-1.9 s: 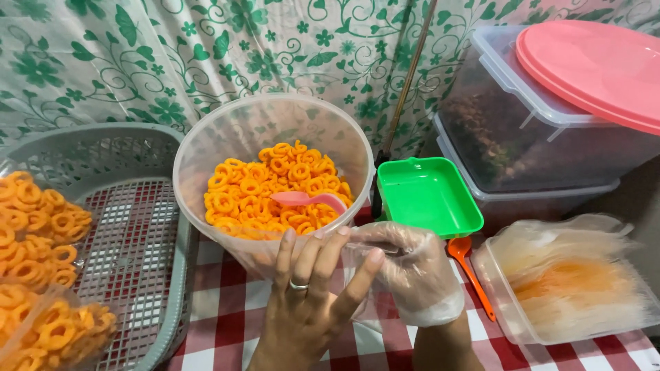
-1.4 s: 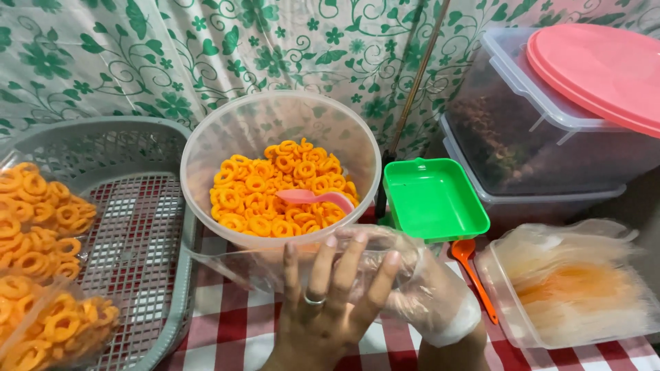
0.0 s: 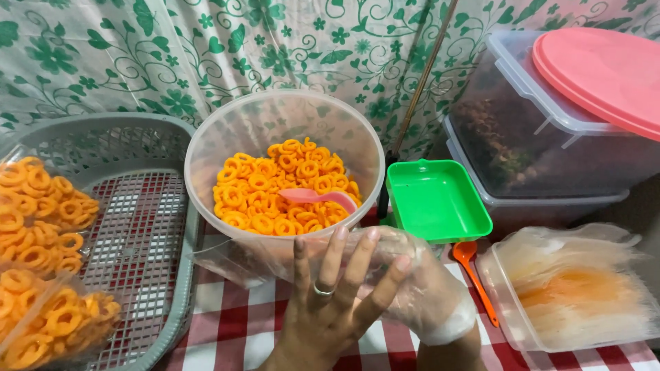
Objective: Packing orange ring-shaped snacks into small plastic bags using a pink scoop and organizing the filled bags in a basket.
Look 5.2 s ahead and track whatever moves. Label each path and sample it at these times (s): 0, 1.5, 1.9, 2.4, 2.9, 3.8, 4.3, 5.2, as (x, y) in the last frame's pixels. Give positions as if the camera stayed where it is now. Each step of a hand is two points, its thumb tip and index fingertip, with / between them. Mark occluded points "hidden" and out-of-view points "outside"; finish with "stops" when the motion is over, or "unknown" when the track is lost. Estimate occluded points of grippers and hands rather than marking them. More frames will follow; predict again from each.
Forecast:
clear plastic zip bag: (309, 263) (312, 227) (312, 229) (311, 231) (311, 230) (306, 231) (308, 229) (335, 253)
left hand: (387, 278)/(403, 260) (228, 222)/(201, 214) (225, 221)/(203, 218) (225, 222)/(203, 213) (229, 221)/(202, 220) (226, 227)/(219, 226) (221, 229)/(221, 226) (224, 243)/(216, 257)
right hand: (351, 284)/(349, 238) (348, 268)/(356, 223) (347, 269)/(352, 224) (342, 276)/(353, 227) (346, 272)/(356, 224) (365, 249)/(354, 228) (356, 271)/(356, 214) (395, 314)/(388, 216)

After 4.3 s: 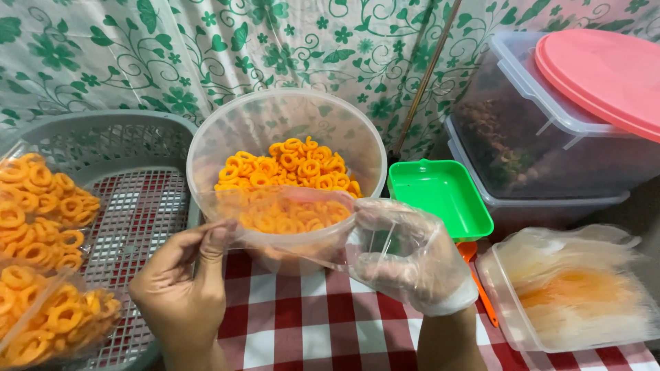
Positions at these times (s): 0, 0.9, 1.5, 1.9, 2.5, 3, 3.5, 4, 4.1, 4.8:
clear plastic zip bag: (309, 229) (337, 253) (336, 246) (321, 232) (326, 241) (337, 247) (337, 250) (339, 247) (338, 248) (338, 257)
left hand: (223, 228)/(222, 225) (225, 241)/(218, 256) (231, 238)/(223, 229) (231, 233)/(226, 235) (207, 230)/(208, 238) (199, 237)/(218, 232) (214, 235)/(224, 245) (210, 233)/(231, 222) (210, 232)/(233, 217) (234, 232)/(236, 238)
right hand: (357, 270)/(358, 214) (396, 314)/(389, 216) (389, 302)/(390, 219) (389, 275)/(375, 239) (368, 294)/(367, 214) (389, 302)/(389, 212) (391, 304)/(384, 217) (391, 301)/(391, 215) (392, 300)/(392, 215) (399, 310)/(392, 221)

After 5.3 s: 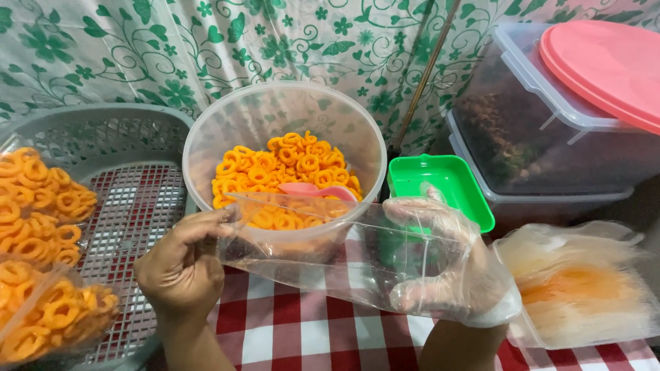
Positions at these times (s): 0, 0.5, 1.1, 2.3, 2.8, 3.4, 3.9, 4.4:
clear plastic zip bag: (338, 249) (337, 247) (308, 268) (219, 271) (216, 266) (210, 271) (210, 260) (212, 259)
pink plastic scoop: (316, 191) (316, 191) (316, 191) (300, 192) (309, 152) (298, 187) (290, 196) (277, 205)
left hand: (216, 228)/(226, 232) (204, 232)/(220, 223) (366, 292)/(384, 257) (255, 307)/(191, 206) (253, 299)/(183, 201) (247, 309)/(176, 209) (252, 293)/(162, 201) (253, 289)/(166, 197)
right hand: (403, 304)/(392, 214) (401, 302)/(395, 212) (347, 301)/(349, 232) (338, 185)/(360, 196) (331, 150)/(350, 153) (348, 174)/(341, 163) (319, 169)/(331, 174) (306, 182)/(320, 193)

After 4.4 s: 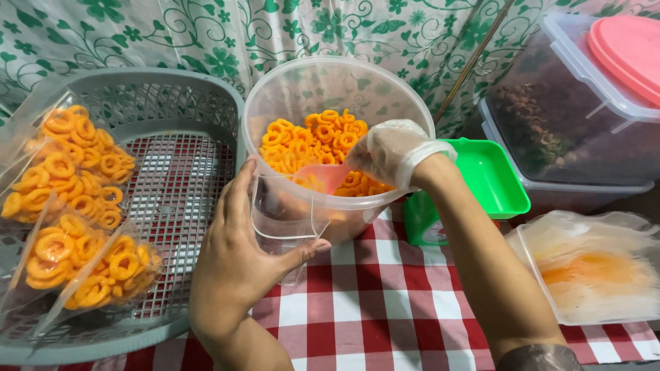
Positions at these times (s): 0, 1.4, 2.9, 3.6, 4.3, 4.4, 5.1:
clear plastic zip bag: (289, 218) (308, 218) (333, 220) stops
pink plastic scoop: (325, 178) (356, 121) (345, 149) (345, 166) stops
scoopful of orange snack rings: hidden (341, 125) (319, 243) (337, 243) (335, 243) stops
left hand: (325, 249)/(249, 158) (351, 236)/(256, 163) (381, 256)/(298, 161) (372, 260)/(312, 162) stops
right hand: (353, 158)/(362, 170) (400, 107)/(402, 114) (379, 126)/(386, 138) (373, 143)/(367, 148) (377, 145)/(374, 150) stops

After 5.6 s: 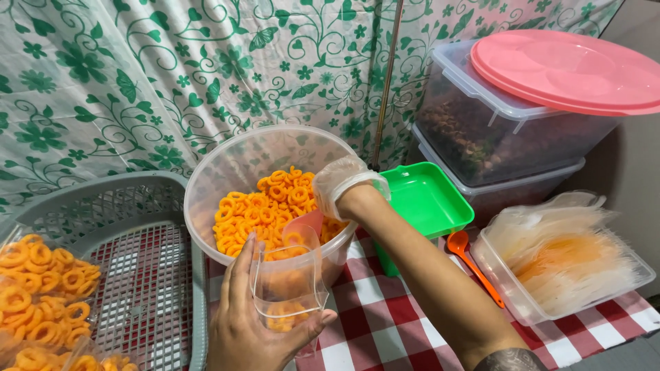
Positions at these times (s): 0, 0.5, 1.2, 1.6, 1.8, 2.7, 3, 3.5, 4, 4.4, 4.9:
clear plastic zip bag: (289, 289) (290, 289) (280, 296) (259, 295) (254, 293) (254, 297) (253, 289) (248, 293) stops
pink plastic scoop: (304, 227) (306, 228) (297, 235) (289, 215) (292, 200) (249, 245) (244, 212) (295, 206) (301, 226) stops
scoopful of orange snack rings: (286, 315) (286, 316) (279, 322) (260, 327) (263, 326) hidden hidden hidden hidden hidden hidden
scoopful of orange snack rings: hidden hidden (290, 244) (279, 220) (279, 205) (242, 277) (247, 317) stops
left hand: (332, 319)/(248, 241) (332, 320)/(249, 241) (328, 324)/(239, 250) (306, 296)/(200, 259) (304, 291)/(196, 259) (307, 282)/(194, 259) (296, 285)/(188, 261) (290, 281)/(181, 259) stops
right hand: (326, 200)/(333, 203) (336, 201)/(339, 199) (338, 203)/(338, 204) (313, 186)/(329, 193) (321, 175)/(331, 182) (292, 215)/(314, 222) (295, 187)/(304, 187) (320, 186)/(324, 191) (318, 199)/(325, 204) (321, 201)/(331, 208) (324, 202)/(339, 211)

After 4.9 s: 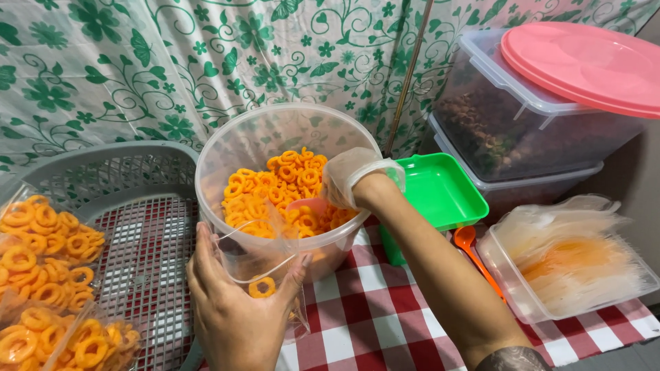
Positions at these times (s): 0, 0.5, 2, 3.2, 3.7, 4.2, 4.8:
clear plastic zip bag: (262, 268) (263, 266) (252, 265) (272, 262) (276, 262) (264, 265) (267, 266)
pink plastic scoop: (309, 208) (310, 208) (321, 208) (307, 161) (282, 201) (267, 154) (308, 213)
scoopful of orange snack rings: hidden hidden (308, 219) (293, 164) (269, 212) (264, 292) (265, 289)
left hand: (304, 260)/(196, 227) (304, 260)/(196, 227) (298, 264)/(186, 230) (323, 262)/(214, 230) (322, 265)/(213, 229) (314, 265)/(205, 232) (309, 263)/(203, 229)
right hand: (336, 184)/(350, 194) (328, 183)/(344, 192) (355, 177)/(359, 180) (336, 133)/(354, 138) (317, 150)/(340, 174) (312, 139)/(319, 143) (328, 182)/(335, 191)

